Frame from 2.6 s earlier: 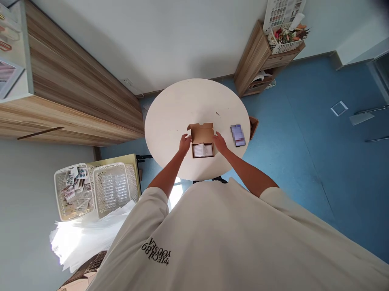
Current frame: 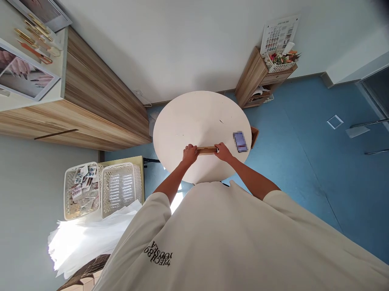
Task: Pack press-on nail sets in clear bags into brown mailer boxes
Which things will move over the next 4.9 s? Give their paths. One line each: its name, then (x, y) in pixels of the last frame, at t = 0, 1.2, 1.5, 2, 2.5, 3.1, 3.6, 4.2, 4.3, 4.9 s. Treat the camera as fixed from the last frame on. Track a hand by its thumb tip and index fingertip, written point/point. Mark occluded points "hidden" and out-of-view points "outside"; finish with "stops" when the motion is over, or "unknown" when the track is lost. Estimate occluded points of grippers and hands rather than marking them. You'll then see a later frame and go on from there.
brown cardboard mailer box: (207, 150) (206, 149) (206, 150) (205, 152) (203, 157) (203, 158) (208, 155) (243, 141) (251, 141) (275, 132)
left hand: (197, 153)/(198, 151) (195, 152)/(199, 150) (196, 160)/(197, 146) (195, 162)/(196, 150) (193, 170)/(197, 161) (196, 172)/(197, 162) (204, 166)/(204, 159) (239, 153)/(239, 147) (246, 152)/(246, 147) (265, 138)/(265, 132)
right hand: (215, 153)/(213, 147) (215, 151)/(213, 147) (214, 157)/(214, 144) (212, 158)/(213, 146) (210, 165)/(210, 156) (210, 169)/(212, 157) (215, 163)/(216, 154) (249, 151)/(248, 144) (256, 151)/(256, 144) (276, 145)/(277, 141)

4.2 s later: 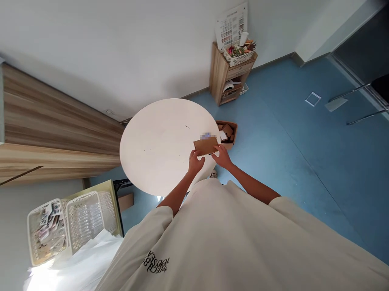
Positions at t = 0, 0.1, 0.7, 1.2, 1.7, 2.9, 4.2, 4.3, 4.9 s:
brown cardboard mailer box: (205, 145) (214, 144) (237, 128) hidden hidden hidden hidden hidden hidden
left hand: (203, 158)/(203, 152) (210, 156)/(210, 150) (229, 137)/(228, 130) (221, 142)/(221, 135) (195, 152)/(193, 145) (125, 205)/(123, 196) (83, 222)/(83, 210) (82, 222)/(81, 211) (77, 223)/(78, 211)
right hand: (213, 154)/(213, 146) (220, 152)/(221, 145) (242, 141)/(244, 136) (234, 143)/(232, 139) (209, 146)/(206, 143) (141, 188)/(137, 186) (91, 210)/(89, 209) stops

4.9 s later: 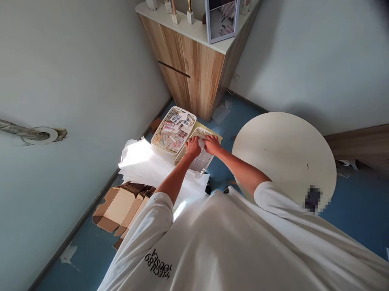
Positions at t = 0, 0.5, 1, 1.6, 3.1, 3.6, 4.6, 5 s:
clear plastic case: (201, 143) (209, 137) (253, 156) (277, 180) stops
left hand: (196, 147)/(200, 139) (205, 143)/(207, 132) (248, 158)/(253, 149) (277, 181)/(277, 179) (278, 181)/(277, 178) (274, 185)/(271, 176) (276, 186)/(274, 177) (274, 183)/(271, 176)
right hand: (206, 145)/(202, 141) (216, 141)/(212, 139) (263, 161)/(259, 156) (285, 187)/(282, 184) (287, 187)/(280, 183) (288, 187)/(282, 183) (281, 189)/(280, 181) (282, 184)/(278, 177)

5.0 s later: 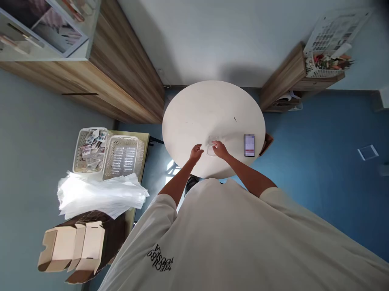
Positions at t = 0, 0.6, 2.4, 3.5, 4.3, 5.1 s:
pink press-on nail set: hidden hidden (79, 156) (78, 159) (93, 156) (182, 133)
left hand: (203, 151)/(202, 145) (162, 147)/(162, 142) (82, 157)/(83, 151) (72, 165)/(77, 164) (83, 160)/(83, 162) (173, 137)/(175, 134)
right hand: (214, 147)/(211, 143) (175, 145)/(171, 142) (118, 153)/(114, 152) (97, 159)/(101, 159) (97, 156)/(99, 157) (184, 134)/(184, 131)

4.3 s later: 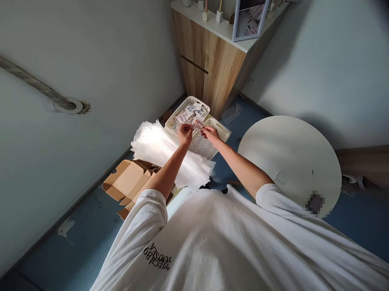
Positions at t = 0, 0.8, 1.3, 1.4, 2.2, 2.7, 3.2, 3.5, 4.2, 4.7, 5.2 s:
pink press-on nail set: (198, 126) (275, 156) (284, 186) (282, 187) (277, 185) (276, 184) (279, 177) stops
left hand: (194, 126)/(191, 127) (267, 155)/(269, 154) (279, 185)/(280, 181) (276, 187)/(276, 183) (272, 183)/(273, 177) (278, 179)/(278, 170) (275, 175)/(277, 169) (269, 178)/(272, 172) (261, 184)/(270, 180) (266, 183)/(275, 178) (249, 176)/(256, 167)
right hand: (202, 129)/(202, 130) (280, 159)/(280, 157) (292, 189)/(289, 185) (290, 191)/(286, 186) (288, 189)/(285, 184) (288, 184)/(286, 178) (296, 177)/(287, 174) (289, 180)/(282, 177) (277, 192)/(274, 182) (282, 190)/(278, 182) (268, 178)/(262, 172)

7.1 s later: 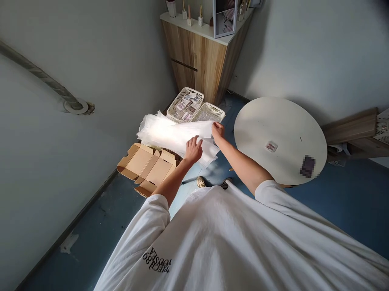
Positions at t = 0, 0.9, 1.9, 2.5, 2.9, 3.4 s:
white foam wrapping sheet: (191, 129) (211, 123) (268, 134) (267, 129) (263, 131) (282, 130)
left hand: (200, 148)/(203, 140) (199, 138)/(204, 131) (262, 143)/(265, 139) (258, 144)/(261, 141) (251, 144)/(254, 141) (260, 146)/(264, 143)
right hand: (213, 121)/(212, 128) (238, 123)/(235, 126) (284, 147)/(282, 146) (288, 135)/(279, 137) (269, 139)/(265, 136) (280, 148)/(281, 144)

